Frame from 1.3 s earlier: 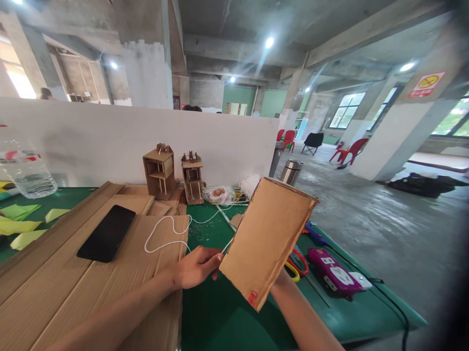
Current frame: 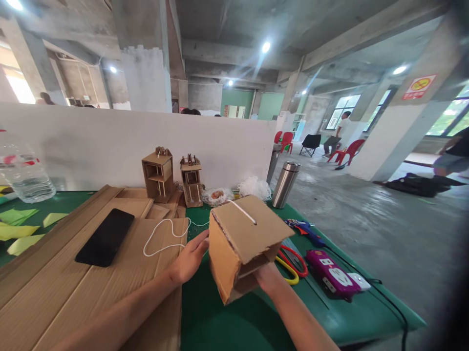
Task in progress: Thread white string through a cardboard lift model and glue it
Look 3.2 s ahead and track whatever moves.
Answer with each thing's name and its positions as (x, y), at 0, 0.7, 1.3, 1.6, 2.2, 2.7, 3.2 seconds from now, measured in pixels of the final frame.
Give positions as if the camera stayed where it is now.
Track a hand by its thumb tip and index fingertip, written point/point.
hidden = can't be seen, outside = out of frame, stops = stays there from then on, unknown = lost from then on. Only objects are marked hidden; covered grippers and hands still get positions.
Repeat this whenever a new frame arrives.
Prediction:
cardboard lift model with white stick on top: (245, 248) (234, 252) (227, 248) (226, 246) (214, 230) stops
small cardboard strip: hidden hidden hidden hidden (241, 225) (277, 242) (259, 300)
left hand: (214, 235)/(224, 233) (209, 233)/(223, 234) (202, 251)/(210, 217) (221, 258)/(205, 214) (213, 239)/(194, 210) (218, 262)/(202, 229) (250, 270)/(248, 289)
right hand: (240, 238)/(232, 234) (228, 249)/(221, 237) (226, 246)/(216, 242) (228, 241)/(224, 236) (237, 228)/(241, 218) (278, 256)/(280, 237) (274, 314)/(267, 278)

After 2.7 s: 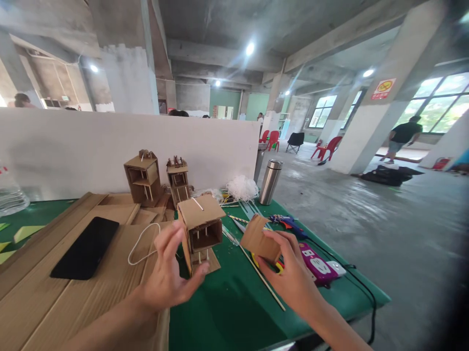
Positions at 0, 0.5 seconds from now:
small cardboard strip: (260, 240) (242, 298)
left hand: (204, 264)/(182, 233) (232, 270)/(232, 289)
right hand: (261, 253)/(263, 235) (258, 310)/(250, 276)

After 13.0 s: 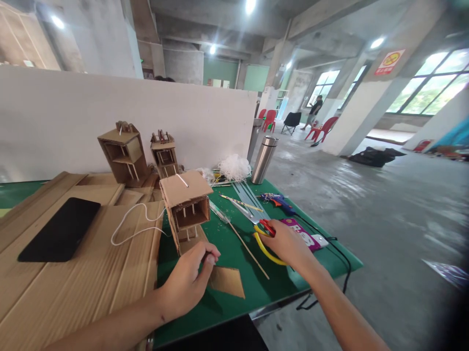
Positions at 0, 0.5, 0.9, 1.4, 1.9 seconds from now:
small cardboard strip: (224, 280) (217, 294) (214, 302) (216, 312) (215, 321)
left hand: (211, 254)/(217, 261) (208, 255)/(216, 267) (209, 257)/(217, 272) (214, 266)/(221, 279) (214, 280)/(224, 289)
right hand: (258, 232)/(263, 232) (269, 243)/(266, 245) (280, 259)/(278, 264) (269, 249)/(268, 252) (224, 232)/(216, 233)

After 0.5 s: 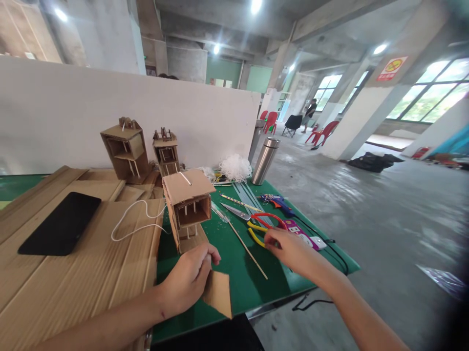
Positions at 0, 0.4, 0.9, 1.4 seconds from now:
small cardboard strip: (217, 292) (214, 299) (215, 309) (213, 318)
left hand: (209, 252)/(216, 265) (210, 255)/(217, 270) (214, 263)/(221, 277) (214, 278)/(223, 287)
right hand: (268, 243)/(265, 245) (278, 259)/(276, 264) (268, 249)/(267, 252) (224, 231)/(216, 232)

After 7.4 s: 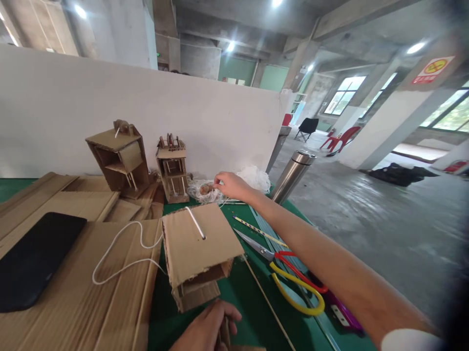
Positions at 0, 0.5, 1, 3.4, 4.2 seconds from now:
small cardboard strip: (238, 345) outside outside outside outside
scissors with red and yellow handles: (282, 268) (282, 268) (282, 268) hidden outside
left hand: (226, 335)/(239, 322) (233, 342)/(239, 320) (249, 343)/(241, 322) outside outside
right hand: (211, 186)/(211, 182) (248, 265)/(251, 275) (260, 343)/outside unknown

